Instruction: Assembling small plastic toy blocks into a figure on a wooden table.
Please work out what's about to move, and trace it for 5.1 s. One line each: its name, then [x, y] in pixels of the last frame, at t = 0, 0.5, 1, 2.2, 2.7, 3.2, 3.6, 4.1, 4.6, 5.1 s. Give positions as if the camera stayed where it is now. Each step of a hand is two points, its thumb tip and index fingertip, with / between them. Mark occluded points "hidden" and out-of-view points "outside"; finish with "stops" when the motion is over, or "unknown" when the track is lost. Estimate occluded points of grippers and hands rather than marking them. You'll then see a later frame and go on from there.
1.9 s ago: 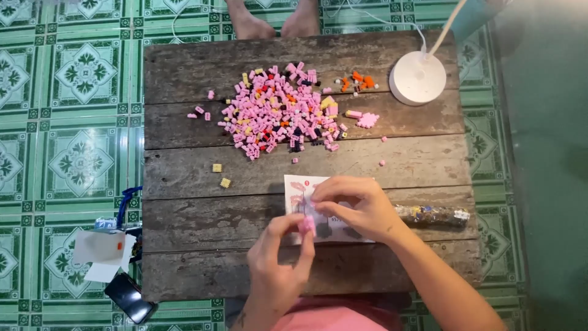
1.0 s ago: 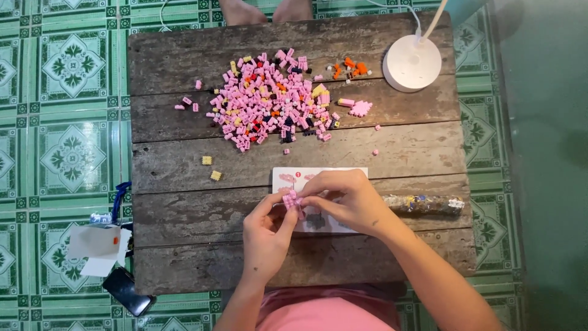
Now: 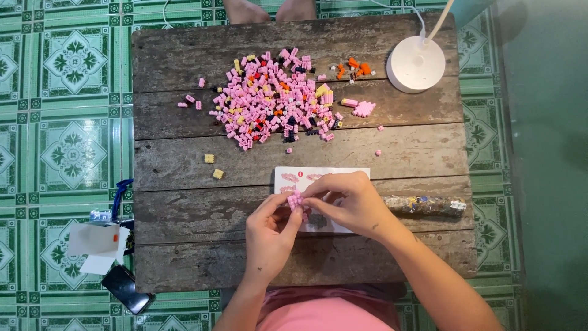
pink block assembly: [296, 201] [295, 201] [299, 206] [302, 214] [299, 210] [300, 206] stops
left hand: [300, 208]/[299, 194] [298, 207]/[299, 196] [299, 216]/[295, 194] [302, 230]/[300, 207] [300, 226]/[295, 208] [288, 224]/[291, 205] stops
right hand: [305, 202]/[302, 199] [304, 204]/[300, 201] [307, 199]/[307, 193] [307, 127]/[310, 131] [304, 134]/[308, 141] [301, 221]/[309, 224] [305, 222]/[303, 219] [298, 223]/[298, 218] [301, 222]/[301, 219] [299, 220]/[305, 226]

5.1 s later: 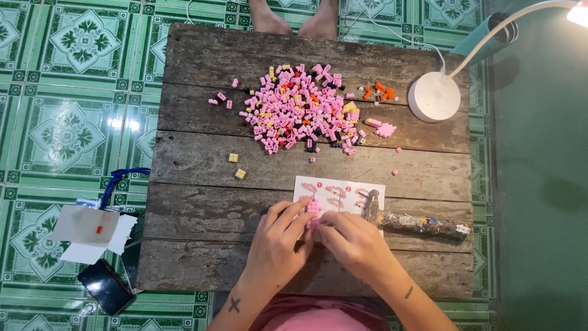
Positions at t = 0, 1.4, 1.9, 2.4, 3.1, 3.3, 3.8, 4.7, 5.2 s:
left hand: [307, 228]/[313, 213] [307, 227]/[313, 213] [307, 227]/[312, 212] [308, 229]/[311, 213] [310, 234]/[311, 218] [321, 238]/[320, 219] [282, 152]/[284, 142] [332, 140]/[333, 133] [334, 137]/[333, 130]
right hand: [321, 227]/[327, 233] [319, 228]/[322, 226] [321, 229]/[323, 227] [321, 231]/[319, 223] [337, 234]/[325, 225] [347, 218]/[338, 201] [306, 148]/[313, 142] [343, 140]/[339, 132] [339, 138]/[337, 129]

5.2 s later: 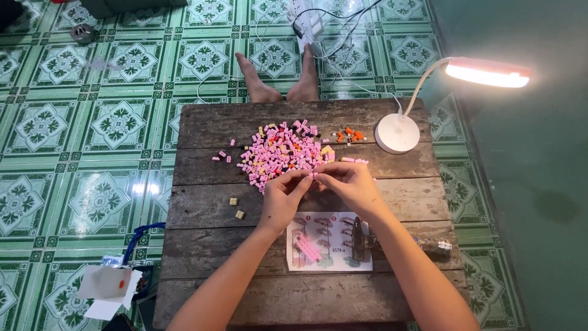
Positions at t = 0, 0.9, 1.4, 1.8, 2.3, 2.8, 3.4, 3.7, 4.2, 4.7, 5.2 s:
left hand: [313, 177]/[313, 171] [314, 178]/[314, 174] [312, 179]/[312, 175] [313, 180]/[313, 174] [282, 167]/[289, 162] [284, 178]/[284, 172] [290, 182]/[287, 176] [290, 178]/[287, 177] [300, 176]/[295, 178] [305, 182]/[305, 173] [307, 186]/[308, 173]

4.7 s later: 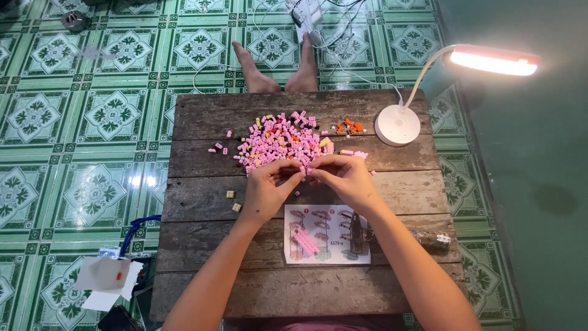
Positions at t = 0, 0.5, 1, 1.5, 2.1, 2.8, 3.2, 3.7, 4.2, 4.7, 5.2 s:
pink block assembly: [306, 241] [306, 241] [306, 241] [306, 241] [306, 241] [306, 241] [306, 241] [306, 241] [296, 241] [290, 244] [290, 242]
hammer with paint-stained handle: [417, 238] [417, 238] [417, 238] [417, 238] [417, 238] [417, 238] [408, 240] [401, 225] stops
small pink brick: [310, 170] [309, 172] [309, 172] [310, 172] [307, 172] [308, 173] [326, 257] [317, 264] [329, 242] [315, 243] [313, 244]
left hand: [303, 175]/[303, 165] [305, 179]/[307, 165] [305, 178]/[307, 164] [304, 179]/[307, 165] [304, 179]/[307, 167] [306, 180]/[308, 167] [329, 260]/[331, 254] [317, 269]/[307, 266] [302, 255]/[297, 248] [296, 259]/[293, 249] [293, 258]/[293, 248]
right hand: [308, 175]/[307, 165] [310, 175]/[308, 167] [310, 174]/[307, 164] [312, 172]/[310, 165] [310, 176]/[308, 168] [316, 183]/[312, 167] [334, 258]/[328, 228] [323, 277]/[318, 260] [336, 258]/[328, 244] [322, 258]/[315, 246] [316, 257]/[314, 234]

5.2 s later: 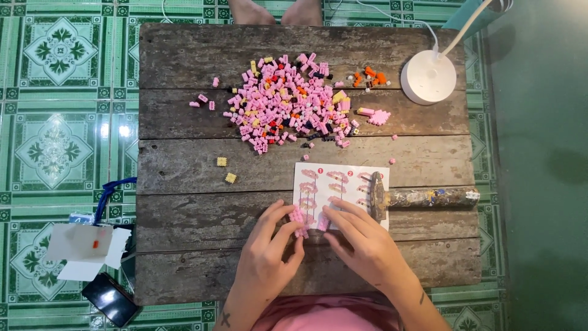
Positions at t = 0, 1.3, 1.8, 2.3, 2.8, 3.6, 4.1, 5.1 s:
small pink brick: [323, 222] [310, 221] hidden hidden hidden hidden hidden hidden
right hand: [326, 235]/[326, 211] [313, 231]/[312, 225] stops

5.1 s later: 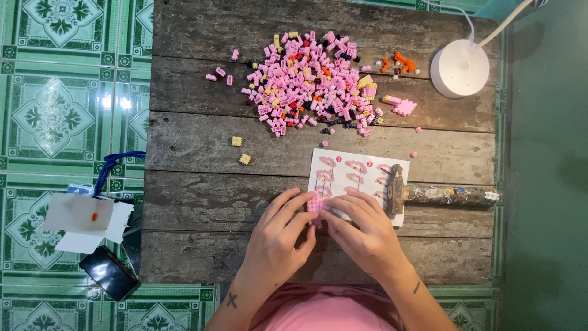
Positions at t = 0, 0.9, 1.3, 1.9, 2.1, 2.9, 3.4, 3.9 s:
pink block assembly: [315, 205] [315, 205] [315, 205] [316, 210] [317, 211] [330, 203] stops
left hand: [311, 223]/[314, 216] [311, 223]/[313, 215] [310, 223]/[314, 215] [312, 224]/[311, 192] [314, 225]/[312, 195] [333, 217]/[330, 190] stops
right hand: [328, 219]/[323, 213] [327, 219]/[322, 212] [328, 218]/[324, 213] [329, 216]/[327, 214] [334, 215]/[333, 210] [342, 207]/[340, 203] stops

